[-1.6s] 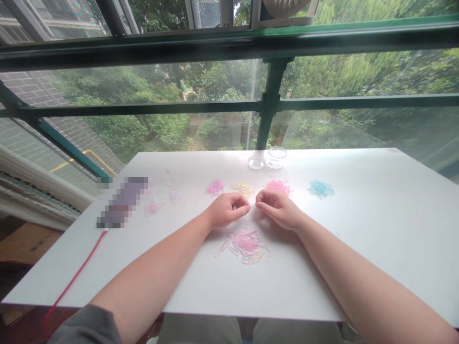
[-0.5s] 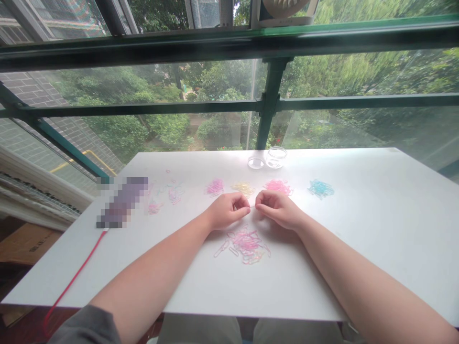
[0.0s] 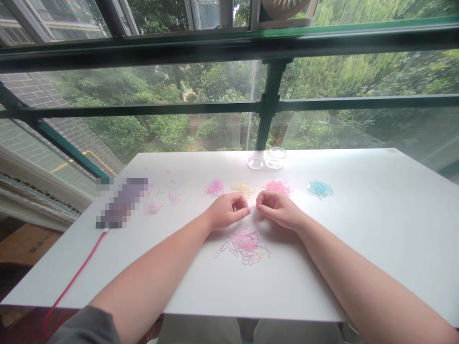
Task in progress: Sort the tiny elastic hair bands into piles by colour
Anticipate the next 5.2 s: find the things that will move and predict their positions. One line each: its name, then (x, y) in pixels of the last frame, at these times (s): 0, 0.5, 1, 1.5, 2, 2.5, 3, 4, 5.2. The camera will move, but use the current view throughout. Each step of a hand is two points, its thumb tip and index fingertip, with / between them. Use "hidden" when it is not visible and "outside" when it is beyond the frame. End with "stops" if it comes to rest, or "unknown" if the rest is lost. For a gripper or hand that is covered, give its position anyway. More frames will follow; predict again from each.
pink elastic hair band: (253, 209) (254, 212) (254, 212) (257, 202) (253, 208) (256, 205) (269, 194) hidden hidden
left hand: (250, 212)/(245, 212) (251, 216)/(248, 214) (254, 214)/(252, 211) (251, 209)/(249, 212) (250, 210)/(248, 212) (250, 212)/(248, 214) (249, 213)/(249, 214) (248, 214)/(248, 215) (248, 222)/(253, 219)
right hand: (256, 210)/(261, 210) (258, 215)/(262, 215) (257, 214)/(261, 214) (264, 201)/(267, 203) (262, 207)/(263, 208) (264, 203)/(265, 205) (274, 194)/(273, 196) (287, 183)/(284, 184) (274, 190)/(272, 193)

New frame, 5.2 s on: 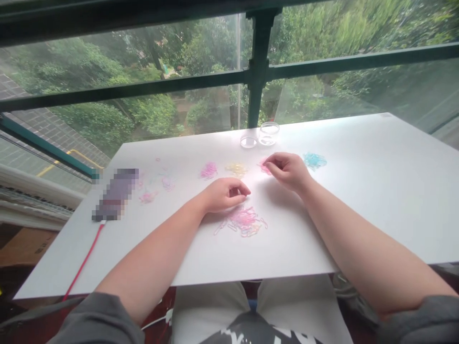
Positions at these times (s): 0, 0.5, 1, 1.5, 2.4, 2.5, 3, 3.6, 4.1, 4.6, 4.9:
pink elastic hair band: hidden hidden (247, 198) (248, 194) (246, 187) stops
left hand: (244, 199)/(249, 196) (244, 191)/(238, 199) (244, 191)/(243, 197) (245, 198)/(244, 198) (244, 188)/(242, 192) stops
right hand: (268, 166)/(265, 169) (259, 208)/(250, 211) (256, 200)/(254, 204) (252, 193)/(254, 196) (248, 189)/(252, 191) (248, 189)/(252, 191) (247, 190)/(251, 191) (253, 187)/(256, 188) (248, 193)/(252, 196) (251, 191)/(254, 192) (252, 191)/(254, 191)

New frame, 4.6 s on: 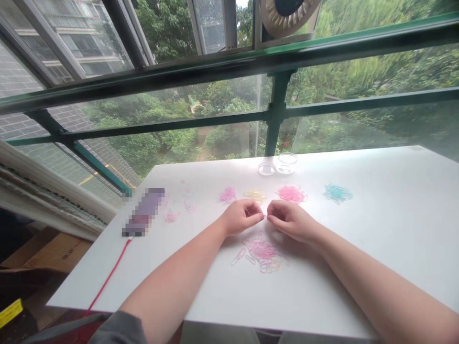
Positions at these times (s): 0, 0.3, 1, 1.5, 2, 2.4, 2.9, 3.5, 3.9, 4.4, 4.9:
right hand: (270, 220)/(273, 221) (272, 220)/(274, 220) (274, 213)/(277, 215) (273, 222)/(274, 222) (270, 222)/(271, 223) (273, 218)/(275, 219) (279, 206)/(283, 208) (271, 217)/(274, 219) (277, 204)/(280, 206) (271, 222)/(271, 220) (271, 219)/(271, 220)

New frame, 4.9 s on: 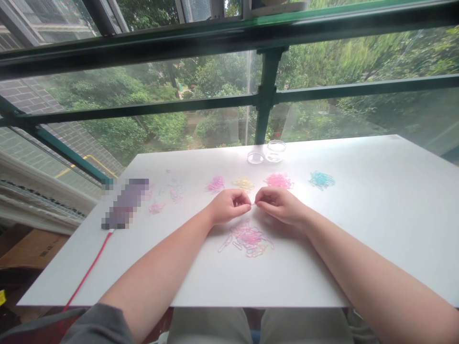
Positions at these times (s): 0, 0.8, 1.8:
right hand: (259, 206)/(258, 207) (259, 207)/(260, 207) (263, 196)/(266, 197)

